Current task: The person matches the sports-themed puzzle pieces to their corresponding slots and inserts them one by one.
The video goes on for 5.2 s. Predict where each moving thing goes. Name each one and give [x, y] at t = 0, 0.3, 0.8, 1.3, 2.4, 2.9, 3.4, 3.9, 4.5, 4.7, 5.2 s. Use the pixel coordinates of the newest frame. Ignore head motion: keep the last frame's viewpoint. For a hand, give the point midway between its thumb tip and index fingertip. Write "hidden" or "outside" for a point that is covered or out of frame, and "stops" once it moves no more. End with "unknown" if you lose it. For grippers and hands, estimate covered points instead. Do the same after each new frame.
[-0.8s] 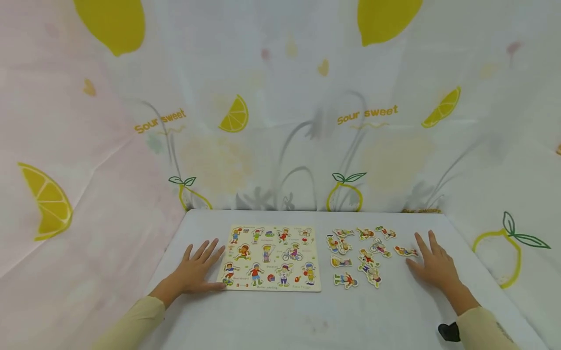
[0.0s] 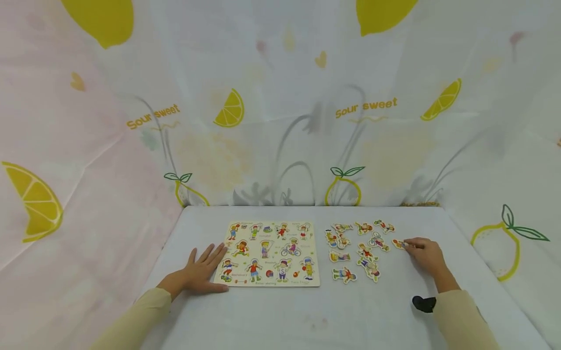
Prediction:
puzzle piece of child with red paddle: [403, 244] [403, 244] [403, 243] [411, 246] [319, 211] [274, 216] [234, 230] stops
right hand: [403, 245] [403, 244] [403, 246] [409, 250] [314, 214] [267, 219] [228, 233] [228, 234] [228, 233] [226, 233] [223, 232]

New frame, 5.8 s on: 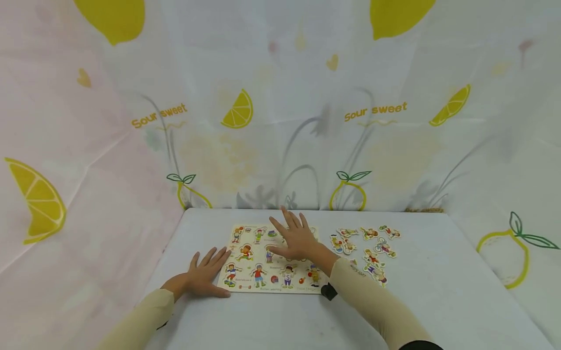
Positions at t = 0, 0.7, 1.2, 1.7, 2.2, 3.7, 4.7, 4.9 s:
puzzle piece of child in green: [347, 232] [347, 232] [347, 232] [347, 232] [348, 230] [290, 224] [259, 235] [258, 235]

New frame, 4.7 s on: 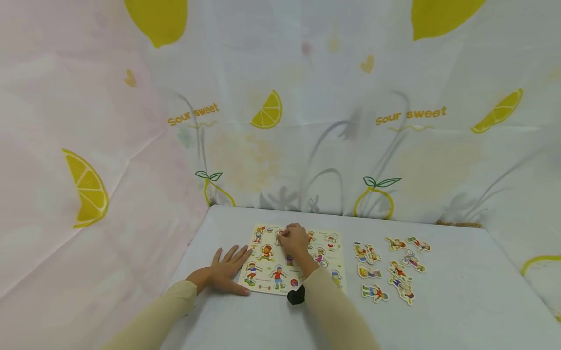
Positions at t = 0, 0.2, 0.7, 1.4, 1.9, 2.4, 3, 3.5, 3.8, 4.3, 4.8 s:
right hand: [274, 237] [274, 237] [274, 238] [274, 236] [271, 236] [281, 237] [313, 233] [351, 226] [376, 223] [395, 239] [393, 244]

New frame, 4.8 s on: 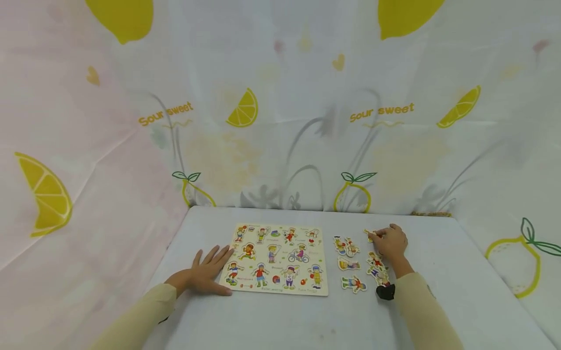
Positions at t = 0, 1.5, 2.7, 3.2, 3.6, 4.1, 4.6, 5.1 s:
puzzle piece of running child in orange: [373, 235] [321, 224] [271, 246] [248, 251] stops
right hand: [371, 236] [316, 227] [263, 247] [243, 252] [242, 253] [243, 254] [243, 253] [241, 249]

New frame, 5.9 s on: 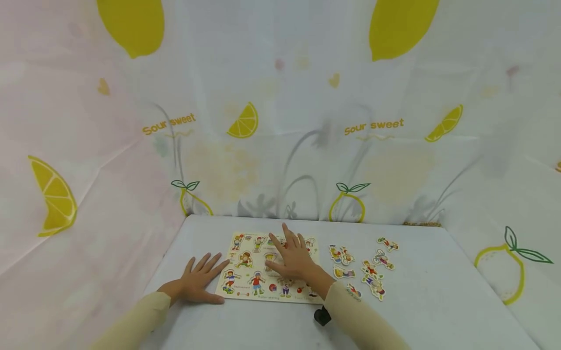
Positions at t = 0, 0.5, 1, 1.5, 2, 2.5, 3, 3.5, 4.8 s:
puzzle piece of child on green skateboard: [388, 244] [388, 244] [388, 244] [388, 244] [388, 244] [388, 242] [387, 241] [384, 240] [273, 246]
right hand: [263, 249] [294, 238] [327, 231] [356, 231] [380, 240] [388, 244] [388, 246] [385, 243] [269, 246]

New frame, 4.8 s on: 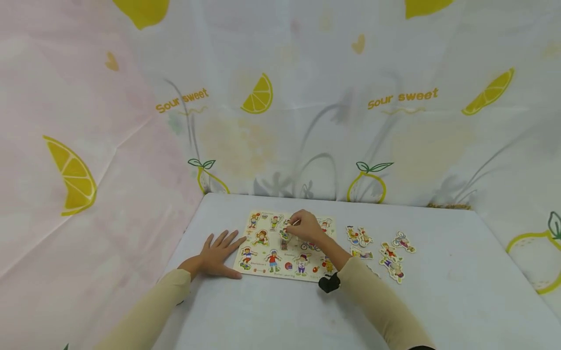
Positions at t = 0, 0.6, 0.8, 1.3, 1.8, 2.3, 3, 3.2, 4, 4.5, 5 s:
puzzle piece of child on green skateboard: [288, 228] [247, 258] stops
right hand: [284, 228] [244, 258] [242, 258] [240, 258] [240, 256] [242, 251] [258, 244] [270, 239] [312, 233] [337, 226] [349, 235]

